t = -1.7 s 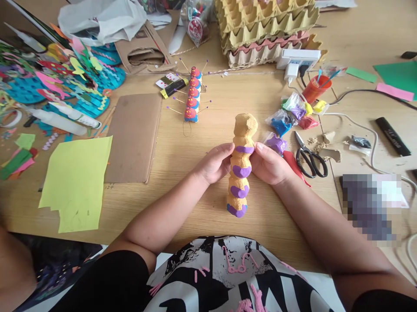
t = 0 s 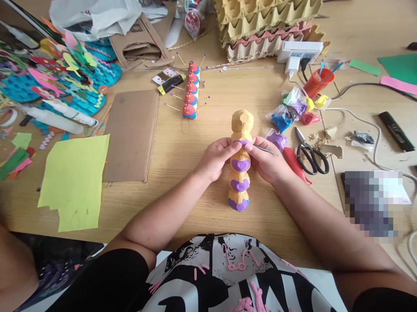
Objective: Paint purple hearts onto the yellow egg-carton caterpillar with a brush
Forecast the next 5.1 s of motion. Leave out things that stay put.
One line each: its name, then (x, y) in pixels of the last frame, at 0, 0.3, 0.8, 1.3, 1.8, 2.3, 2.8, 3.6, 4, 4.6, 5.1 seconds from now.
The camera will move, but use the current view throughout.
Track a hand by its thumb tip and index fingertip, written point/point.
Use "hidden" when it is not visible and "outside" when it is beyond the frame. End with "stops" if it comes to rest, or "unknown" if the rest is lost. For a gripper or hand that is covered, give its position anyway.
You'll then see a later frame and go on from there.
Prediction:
right hand: (243, 143)/(245, 147) (240, 145)/(245, 149) (241, 147)/(247, 150) (245, 147)/(247, 148) (250, 143)/(249, 148) (253, 141)/(247, 146) (246, 139)/(249, 148) (249, 137)/(245, 144) (249, 136)/(243, 145) (246, 140)/(249, 148) (256, 131)/(244, 147)

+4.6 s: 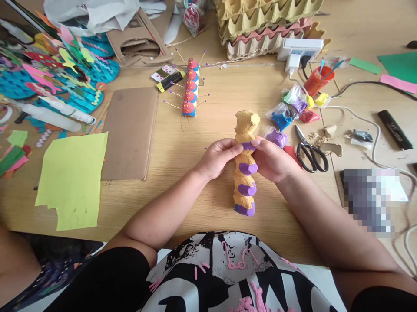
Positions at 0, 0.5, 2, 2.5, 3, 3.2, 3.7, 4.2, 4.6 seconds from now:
left hand: (245, 143)/(240, 152) (244, 141)/(237, 149) (239, 137)/(238, 145) (244, 141)/(236, 148) (237, 135)/(234, 146) (237, 136)/(236, 145) (244, 139)/(235, 148) (245, 141)/(235, 150) (244, 141)/(240, 145)
right hand: (247, 138)/(249, 145) (257, 129)/(244, 144) (240, 144)/(249, 148) (237, 149)/(245, 150) (242, 150)/(245, 147) (251, 141)/(248, 146) (247, 143)/(251, 146) (245, 145)/(248, 148) (244, 144)/(250, 148)

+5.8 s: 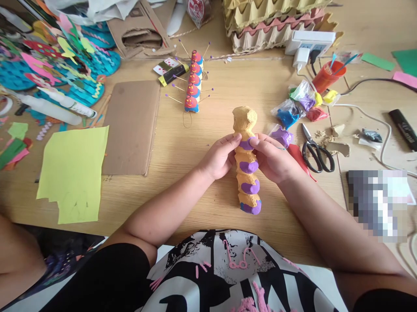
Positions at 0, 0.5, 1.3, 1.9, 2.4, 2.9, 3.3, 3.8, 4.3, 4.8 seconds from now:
yellow egg-carton caterpillar with purple hearts: (247, 160) (247, 161) (245, 160) (245, 161) (246, 161) (245, 160) (238, 163) (235, 164) (234, 167) (236, 170)
thin blue brush: (276, 147) (275, 149) hidden hidden hidden (265, 134) (283, 142) (277, 136) (274, 140) (279, 145)
left hand: (239, 122)/(245, 139) (246, 127)/(245, 139) (249, 133)/(244, 142) (247, 134)/(247, 140) (244, 128)/(247, 140) (238, 126)/(245, 134) (244, 127)/(242, 140) (246, 132)/(241, 146) (250, 134)/(244, 147) (255, 140)/(248, 154)
right hand: (248, 136)/(252, 147) (247, 137)/(252, 148) (253, 131)/(249, 144) (248, 134)/(249, 144) (251, 131)/(246, 140) (269, 116)/(258, 131) (256, 137)/(266, 138) (251, 138)/(261, 140) (249, 147)/(256, 146) (251, 154)/(260, 151)

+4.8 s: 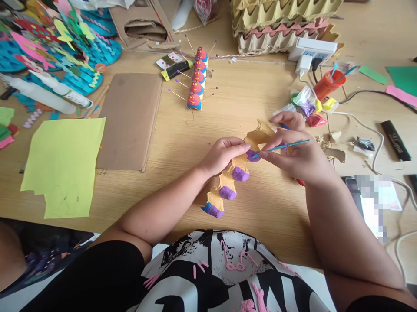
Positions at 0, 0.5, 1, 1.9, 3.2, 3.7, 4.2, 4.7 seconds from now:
thin blue brush: (281, 147) (281, 149) (280, 149) (278, 149) (280, 148) (277, 147) (289, 138) (278, 149)
left hand: (259, 141)/(249, 155) (262, 148)/(252, 161) (264, 149)/(252, 163) (265, 151)/(254, 164) (262, 148)/(251, 159) (263, 153)/(252, 162) (256, 143)/(251, 155) (249, 132)/(244, 146)
right hand: (253, 155)/(263, 152) (254, 160)/(263, 159) (252, 160)/(260, 161) (254, 158)/(263, 158) (255, 157)/(265, 155) (255, 156)/(265, 159) (265, 142)/(276, 145) (250, 158)/(260, 152)

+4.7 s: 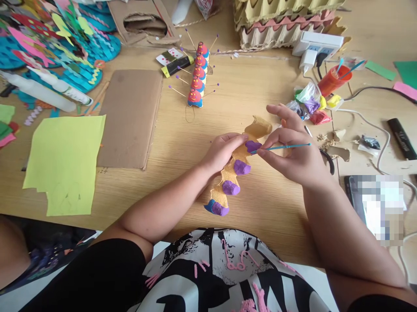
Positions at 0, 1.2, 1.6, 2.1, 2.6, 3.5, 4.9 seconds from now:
thin blue brush: (281, 147) (275, 152) (273, 152) (271, 148) (269, 148) (271, 148) (308, 124)
left hand: (252, 130)/(246, 144) (261, 140)/(250, 154) (261, 140)/(250, 155) (262, 141)/(251, 155) (261, 141)/(249, 156) (258, 146)/(249, 159) (252, 122)/(246, 138)
right hand: (252, 156)/(262, 150) (253, 159)/(258, 159) (254, 158)/(257, 159) (249, 159)/(254, 155) (254, 154)/(254, 156) (254, 155)/(254, 156) (296, 113)/(295, 122)

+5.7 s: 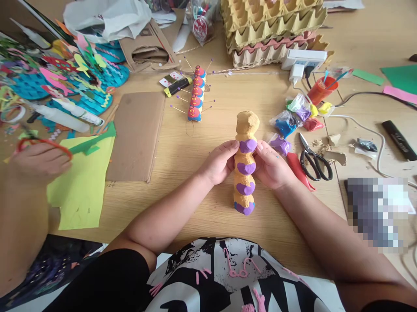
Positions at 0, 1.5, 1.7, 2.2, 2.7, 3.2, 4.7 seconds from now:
right hand: (255, 142)/(253, 150) (257, 143)/(253, 151) (255, 144)/(252, 152) (251, 148)/(250, 153) (247, 147)/(251, 155) (249, 146)/(255, 154) (252, 147)/(250, 153)

